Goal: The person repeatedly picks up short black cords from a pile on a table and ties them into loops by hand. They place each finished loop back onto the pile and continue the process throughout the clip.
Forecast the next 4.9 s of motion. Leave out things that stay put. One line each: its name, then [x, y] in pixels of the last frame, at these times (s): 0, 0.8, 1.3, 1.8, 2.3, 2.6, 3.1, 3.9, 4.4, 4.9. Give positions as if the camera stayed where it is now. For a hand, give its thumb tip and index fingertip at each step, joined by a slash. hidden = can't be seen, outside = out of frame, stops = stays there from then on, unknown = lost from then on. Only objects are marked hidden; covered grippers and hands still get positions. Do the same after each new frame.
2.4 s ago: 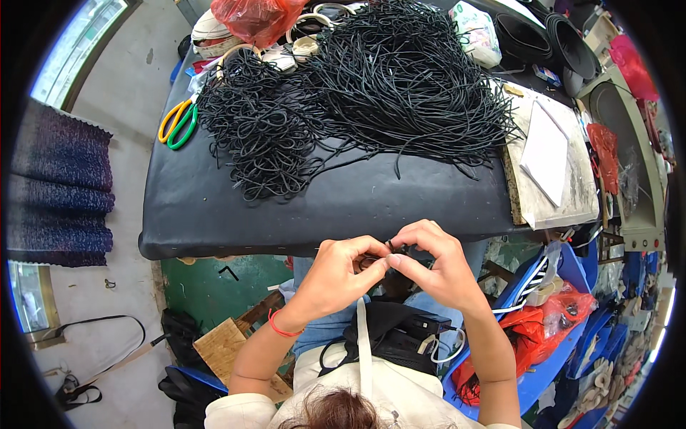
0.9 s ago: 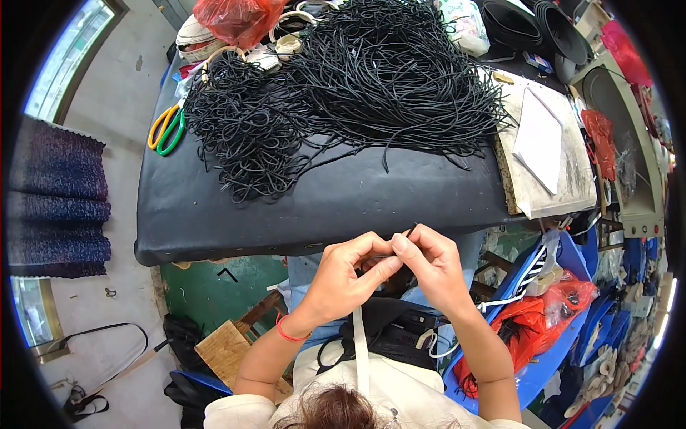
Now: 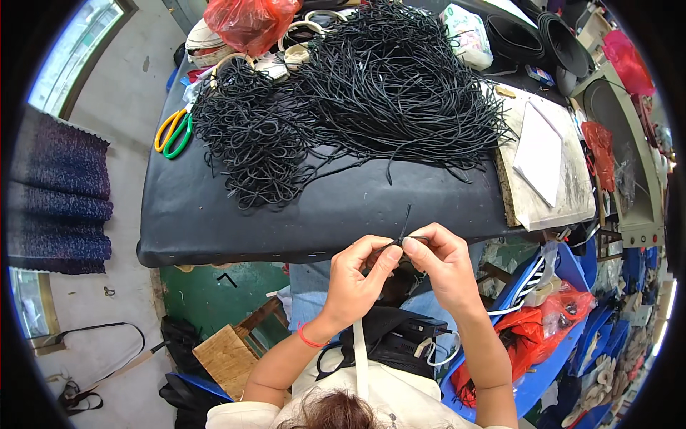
short black cord: [399, 240] [389, 232] [408, 262] [402, 235] [400, 243] [403, 236] [404, 240] [399, 236] hidden hidden
short black cord: [390, 161] [390, 161] [390, 161] [390, 161] [390, 161] [390, 161] [390, 161] [390, 161] [402, 149] [377, 199]
left hand: [394, 250]/[396, 247] [389, 231]/[399, 229] [403, 258]/[410, 261] [393, 240]/[397, 237] [395, 248]/[398, 248] [396, 242]/[399, 238] [405, 250]/[406, 244] [381, 229]/[393, 229] [252, 116]/[233, 109] [367, 217]/[373, 208]
right hand: [408, 245]/[404, 243] [428, 231]/[424, 224] [411, 222]/[402, 238] [411, 244]/[408, 240] [413, 252]/[409, 245] [429, 222]/[409, 228] [412, 229]/[414, 237] [416, 223]/[404, 235] [419, 150]/[414, 143] [399, 198]/[391, 186]

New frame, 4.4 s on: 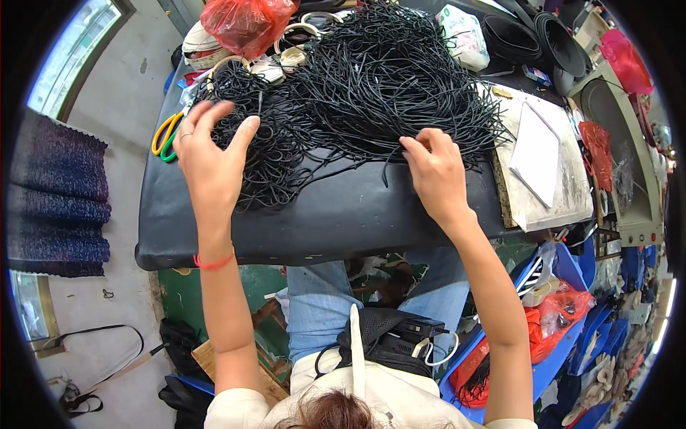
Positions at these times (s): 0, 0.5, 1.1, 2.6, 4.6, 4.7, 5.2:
short black cord: [399, 152] [373, 203] [348, 179] [370, 224] [382, 249] [389, 251] [379, 255]
left hand: [250, 121]/[230, 113] [364, 221]/[370, 211] [344, 222]/[351, 217] [358, 235]/[368, 221] [378, 262]/[371, 228] [382, 261]/[373, 230] [380, 266]/[378, 263]
right hand: [416, 154]/[411, 147] [395, 202]/[387, 190] [381, 192]/[383, 183] [384, 241]/[379, 232] [383, 225]/[381, 237] [390, 220]/[386, 234] [385, 236]/[386, 248]

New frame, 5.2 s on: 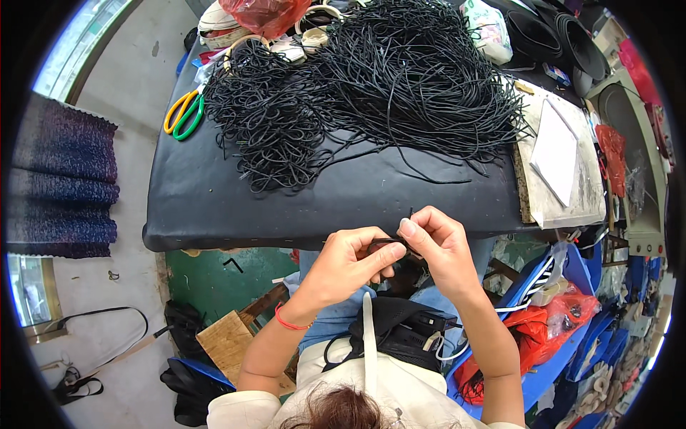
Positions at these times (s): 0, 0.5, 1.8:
left hand: [400, 253]/[397, 250] [399, 251]/[404, 246] [402, 235]/[416, 238]
right hand: [407, 221]/[406, 234] [410, 208]/[411, 220] [417, 220]/[409, 222]

